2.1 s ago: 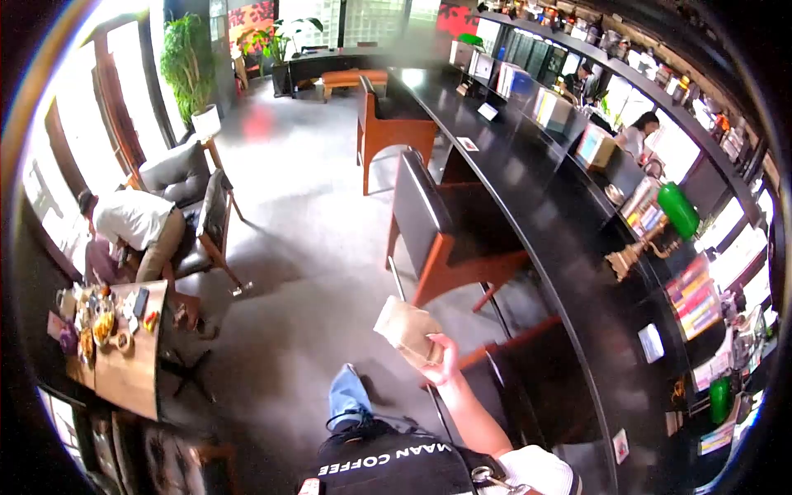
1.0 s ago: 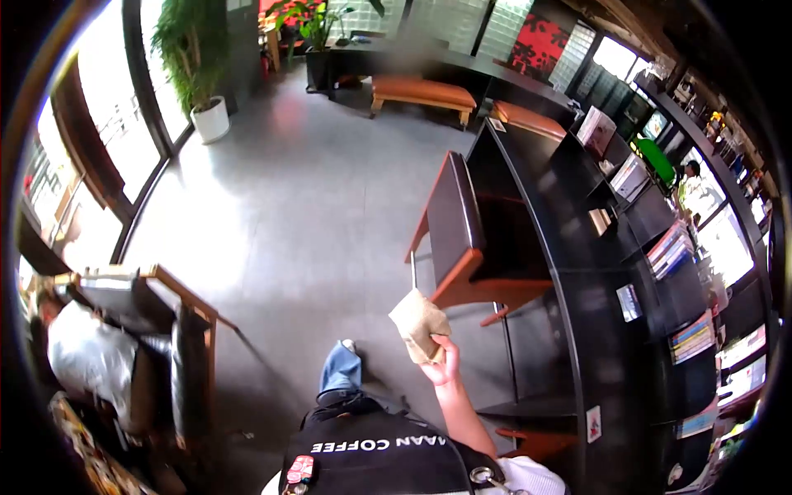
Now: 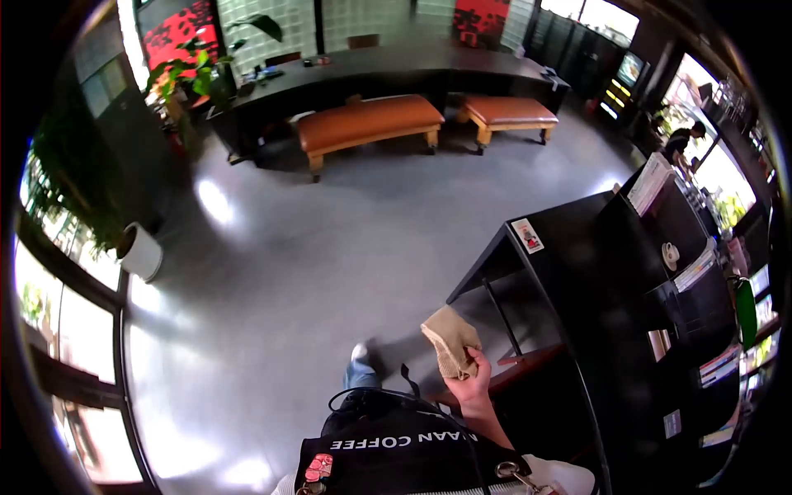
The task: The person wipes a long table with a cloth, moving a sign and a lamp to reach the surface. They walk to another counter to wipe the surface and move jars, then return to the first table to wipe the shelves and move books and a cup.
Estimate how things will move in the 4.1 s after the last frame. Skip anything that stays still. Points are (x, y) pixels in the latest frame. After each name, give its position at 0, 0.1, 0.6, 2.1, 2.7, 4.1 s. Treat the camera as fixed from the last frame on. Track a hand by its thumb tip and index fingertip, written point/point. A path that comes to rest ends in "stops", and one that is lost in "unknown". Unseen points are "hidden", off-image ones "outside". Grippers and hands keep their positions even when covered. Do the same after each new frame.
beige cleaning cloth: (452, 339) (459, 312) (554, 230) (568, 203) (583, 196) (541, 218)
left hand: (314, 444)/(318, 448) (308, 419)/(312, 422) (325, 189)/(326, 191) (541, 169)/(538, 171) (539, 159)/(537, 161) (589, 208)/(597, 208)
right hand: (472, 349)/(464, 336) (475, 319)/(470, 307) (549, 232)/(555, 234) (556, 200)/(577, 208) (578, 198)/(590, 198) (534, 214)/(543, 224)

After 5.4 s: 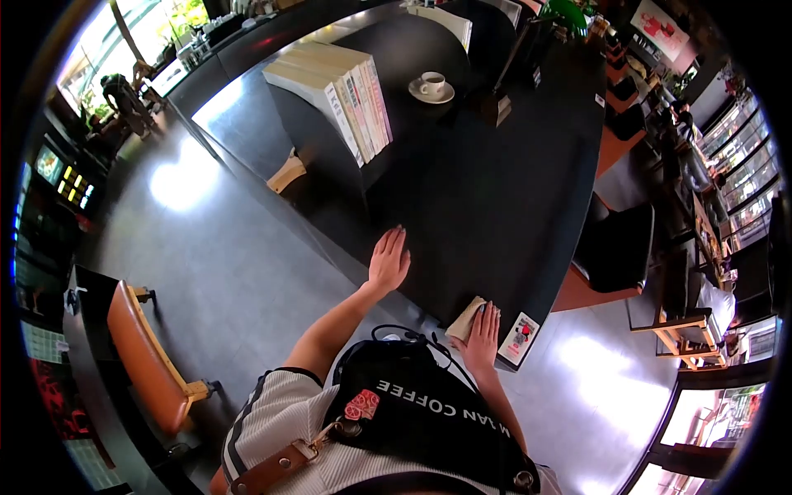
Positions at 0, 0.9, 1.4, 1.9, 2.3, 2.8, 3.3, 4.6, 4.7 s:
beige cleaning cloth: (467, 321) (476, 318) (584, 361) (621, 394) (604, 348) (584, 312) (550, 305) (545, 299) (543, 299)
left hand: (406, 252)/(403, 231) (409, 251)/(411, 240) (500, 313)/(499, 298) (517, 341)/(518, 323) (519, 342)/(519, 322) (520, 342)/(521, 322) (515, 341)/(517, 321) (707, 448)/(716, 444) (708, 447)/(717, 442)
right hand: (453, 338)/(482, 309) (473, 327)/(488, 309) (596, 366)/(594, 354) (629, 395)/(627, 386) (617, 346)/(611, 338) (592, 309)/(580, 305) (550, 317)/(550, 293) (545, 315)/(546, 288) (543, 314)/(544, 289)

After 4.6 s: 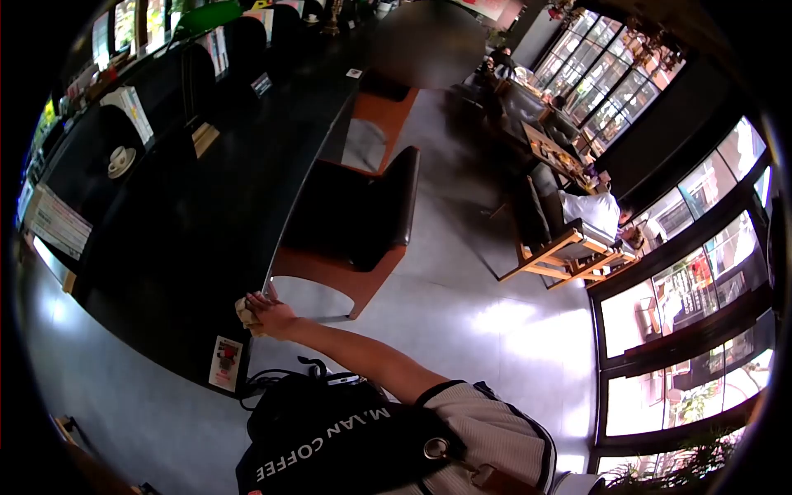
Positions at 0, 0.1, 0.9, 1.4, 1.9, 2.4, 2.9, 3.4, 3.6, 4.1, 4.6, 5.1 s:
beige cleaning cloth: (246, 312) (247, 313) (248, 314) (249, 315) (248, 313) (249, 316) (249, 313) (249, 310) (257, 251) (219, 290) (209, 304) (250, 218)

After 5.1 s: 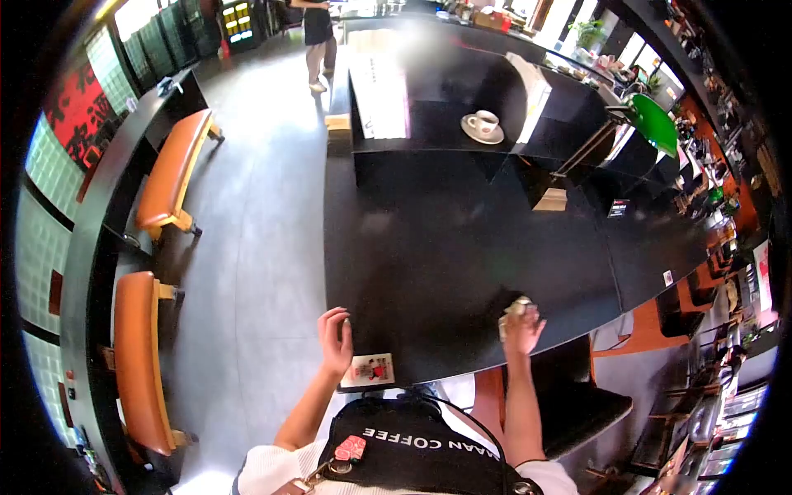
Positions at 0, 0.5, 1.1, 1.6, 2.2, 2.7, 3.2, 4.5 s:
beige cleaning cloth: (514, 314) (554, 297) (519, 225) (534, 233) (490, 199) (560, 243) (471, 330) (509, 348)
left hand: (348, 324)/(348, 317) (416, 351)/(408, 337) (418, 351)/(411, 336) (417, 352)/(410, 337) (418, 355)/(410, 339) (415, 353)/(408, 339) (415, 352)/(408, 340) (372, 359)/(353, 353)
right hand: (509, 318)/(524, 306) (543, 303)/(554, 290) (506, 236)/(522, 223) (522, 245)/(530, 228) (480, 210)/(483, 198) (574, 236)/(563, 232) (478, 336)/(476, 320) (510, 366)/(509, 344)

